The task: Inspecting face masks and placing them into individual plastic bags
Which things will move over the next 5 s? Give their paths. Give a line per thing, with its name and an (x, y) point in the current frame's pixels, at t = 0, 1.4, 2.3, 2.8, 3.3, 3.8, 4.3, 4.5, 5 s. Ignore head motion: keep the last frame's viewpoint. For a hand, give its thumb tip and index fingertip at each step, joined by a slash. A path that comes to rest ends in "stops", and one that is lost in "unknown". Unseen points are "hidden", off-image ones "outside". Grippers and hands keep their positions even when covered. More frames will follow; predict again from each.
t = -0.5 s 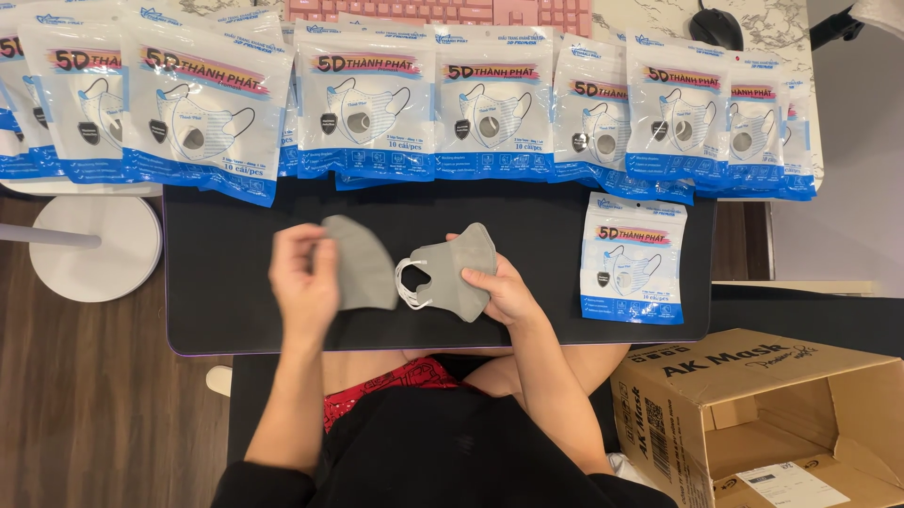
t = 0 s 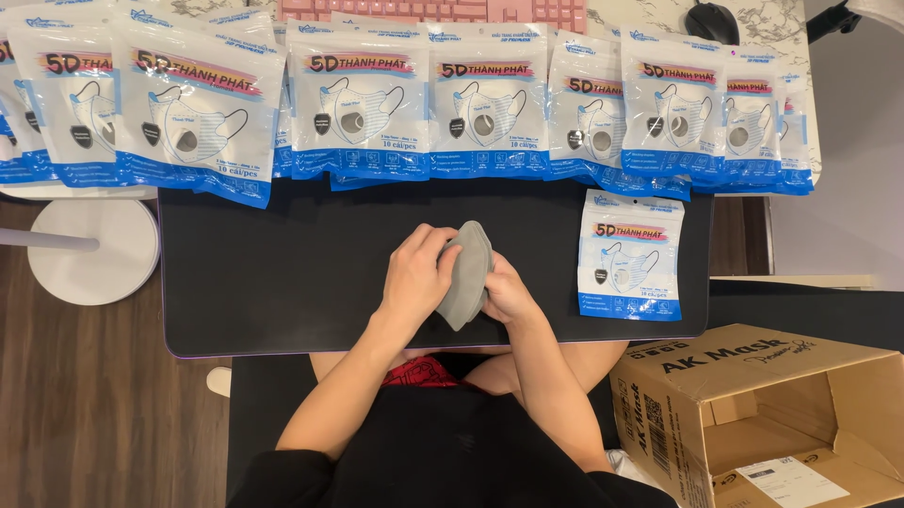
stack of gray face masks: (477, 277) (451, 270) (472, 278) (486, 283) (474, 295) (484, 295) (476, 293) (476, 304) (482, 330)
white and blue plastic mask bag: (630, 257) (630, 257) (471, 305) (410, 289) (400, 278) (388, 274) (392, 278) (407, 270) (419, 289)
left hand: (456, 245)/(454, 236) (597, 262)/(567, 221) (442, 258)/(460, 242) (483, 331)/(451, 280) (430, 306)/(432, 285) (422, 306)/(442, 305) (448, 307)/(453, 285) (448, 307)/(459, 277) (475, 337)/(481, 309)
right hand: (466, 274)/(459, 258) (454, 274)/(449, 242) (468, 289)/(470, 270) (454, 292)/(457, 282) (460, 294)/(459, 286) (481, 299)/(480, 291) (461, 297)/(476, 279) (453, 312)/(472, 304) (460, 309)/(477, 313)

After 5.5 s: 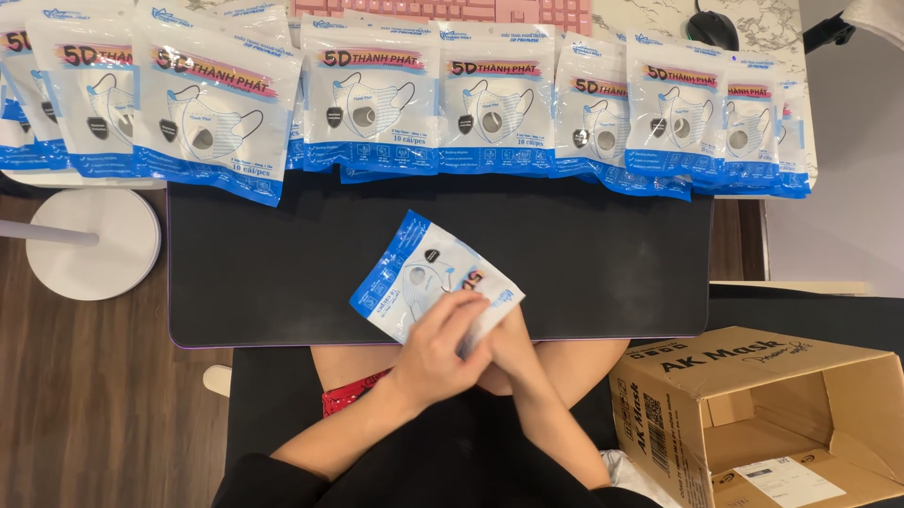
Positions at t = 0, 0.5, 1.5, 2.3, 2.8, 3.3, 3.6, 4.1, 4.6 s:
white and blue plastic mask bag: (434, 285) (443, 288) (461, 282) (443, 298) (452, 300) (443, 310) (436, 314) (442, 321) (442, 326)
left hand: (491, 331)/(487, 304) (487, 328)/(493, 310) (449, 376)/(435, 278) (425, 306)/(423, 292) (392, 294)/(395, 291) (403, 304)/(403, 301) (397, 300)/(402, 303) (410, 306)/(419, 312) (418, 309)/(429, 320)
right hand: (461, 318)/(460, 295) (448, 321)/(459, 300) (452, 295)/(470, 274) (491, 311)/(491, 307) (512, 298)/(525, 286) (496, 301)/(496, 301) (483, 306)/(488, 305) (483, 303)/(486, 310) (470, 311)/(473, 322)

